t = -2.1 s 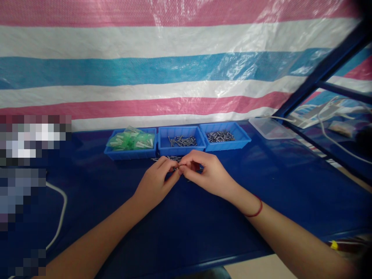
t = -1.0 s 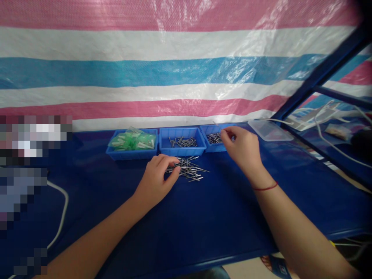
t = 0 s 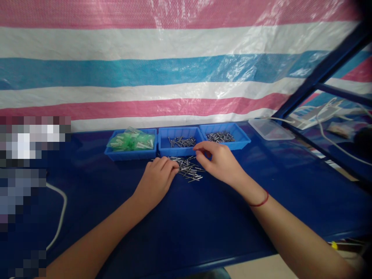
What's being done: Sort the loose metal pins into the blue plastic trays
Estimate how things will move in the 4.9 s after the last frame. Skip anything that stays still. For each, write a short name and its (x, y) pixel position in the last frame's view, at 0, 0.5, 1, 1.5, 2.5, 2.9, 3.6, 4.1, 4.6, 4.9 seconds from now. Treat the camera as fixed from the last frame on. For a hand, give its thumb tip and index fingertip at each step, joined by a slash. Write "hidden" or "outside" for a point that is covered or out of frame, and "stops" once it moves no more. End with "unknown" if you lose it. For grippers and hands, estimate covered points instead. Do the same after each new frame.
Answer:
left hand: (177, 170)/(177, 171) (178, 168)/(178, 171) (182, 171)/(182, 170) (176, 167)/(175, 166) (187, 186)/(193, 180) (183, 180)/(183, 180) (176, 168)/(180, 163) (179, 170)/(177, 166) (176, 167)/(177, 167) (175, 167)/(177, 165)
right hand: (198, 153)/(192, 153) (182, 164)/(183, 165) (184, 167)/(182, 168) (186, 164)/(183, 168) (211, 138)/(210, 141) (198, 150)/(196, 153) (186, 168)/(182, 167) (184, 168)/(181, 171) stops

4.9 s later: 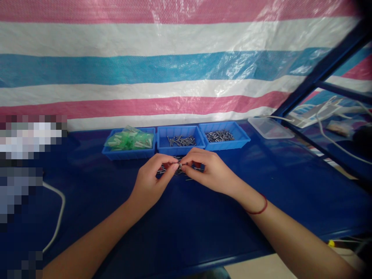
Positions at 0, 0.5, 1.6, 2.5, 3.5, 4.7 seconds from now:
left hand: (174, 166)/(176, 165) (175, 166)/(176, 165) (187, 185)/(196, 178) (177, 172)/(182, 169) (175, 165)/(174, 163) (165, 166)/(165, 166)
right hand: (184, 169)/(181, 171) (187, 163)/(187, 167) (209, 137)/(206, 141) (195, 153)/(191, 157) (183, 169)/(178, 168) (219, 130)/(218, 129)

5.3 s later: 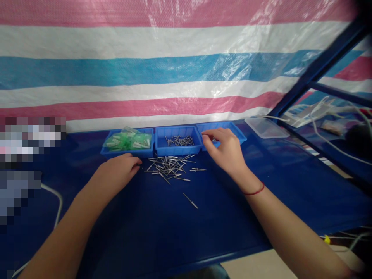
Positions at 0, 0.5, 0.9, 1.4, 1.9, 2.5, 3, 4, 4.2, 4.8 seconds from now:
thin metal pin: hidden hidden (173, 164) (174, 165) (177, 165) (204, 127) hidden hidden hidden hidden
thin metal pin: (191, 201) (191, 201) (191, 201) (191, 201) (191, 201) (191, 201) (191, 205) (173, 164) (173, 164) (184, 149)
left hand: (138, 166)/(141, 165) (147, 169)/(147, 174) (172, 165)/(171, 167) (176, 166)/(171, 165) (177, 170)/(175, 169) (186, 188)/(188, 183) (188, 199)/(187, 201) (172, 165)/(170, 165) (172, 166)/(171, 165) (172, 167)/(172, 163)
right hand: (206, 137)/(201, 136) (190, 152)/(186, 154) (177, 168)/(173, 170) (176, 167)/(174, 168) (179, 163)/(176, 165) (213, 133)/(210, 135) (211, 135)/(210, 137) (179, 168)/(178, 171) (181, 167)/(179, 169) (192, 150)/(189, 152)

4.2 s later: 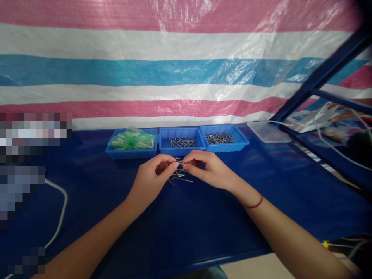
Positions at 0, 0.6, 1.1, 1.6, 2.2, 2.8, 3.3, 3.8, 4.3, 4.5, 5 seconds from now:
thin metal pin: (180, 164) (190, 150) hidden hidden hidden hidden hidden hidden hidden hidden hidden
left hand: (176, 166)/(175, 165) (176, 167)/(176, 163) (177, 174)/(181, 173) (182, 180)/(184, 181) (175, 178)/(178, 177) (179, 181)/(179, 181) (177, 181)/(178, 180) (181, 175)/(181, 177) (176, 163)/(173, 158) (177, 163)/(175, 162) (176, 163)/(174, 161)
right hand: (185, 167)/(183, 169) (196, 151)/(194, 153) (219, 134)/(218, 132) (206, 142)/(201, 141) (199, 149)/(193, 147) (195, 152)/(191, 151) (194, 154)/(190, 153) (192, 156)/(189, 159) (181, 170)/(180, 173) (181, 170)/(179, 173) (185, 164)/(186, 166)

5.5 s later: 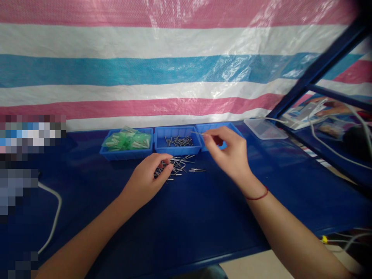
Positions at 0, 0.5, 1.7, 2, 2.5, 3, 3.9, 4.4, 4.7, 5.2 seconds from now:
thin metal pin: hidden hidden hidden hidden (175, 164) (174, 167) (214, 128) hidden hidden hidden
left hand: (171, 167)/(173, 161) (171, 178)/(170, 179) (177, 177)/(177, 172) (175, 171)/(174, 172) (172, 167)/(171, 165) (170, 166)/(172, 165) (172, 172)/(174, 172) (169, 177)/(167, 177) (169, 172)/(168, 174) (166, 162)/(169, 163)
right hand: (207, 139)/(204, 143) (219, 129)/(216, 132) (184, 163)/(182, 166) (183, 163)/(182, 166) (179, 169)/(174, 171) (177, 170)/(174, 173) (216, 130)/(214, 127) (203, 140)/(201, 137) (196, 146)/(192, 147) (175, 172)/(172, 173)

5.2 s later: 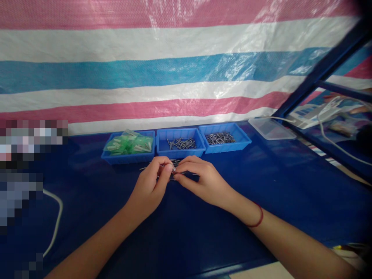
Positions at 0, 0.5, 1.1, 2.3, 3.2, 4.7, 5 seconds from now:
thin metal pin: (173, 170) (180, 166) (179, 167) hidden hidden hidden hidden
left hand: (168, 167)/(171, 167) (177, 173)/(179, 174) (179, 173)/(182, 178) (175, 180)/(178, 172) (174, 170)/(180, 159) (182, 175)/(184, 180) (180, 173)/(180, 172)
right hand: (178, 177)/(175, 178) (183, 166)/(184, 170) (181, 169)/(183, 171) (217, 135)/(216, 136) (174, 189)/(173, 184) (182, 169)/(180, 170) (183, 168)/(180, 168)

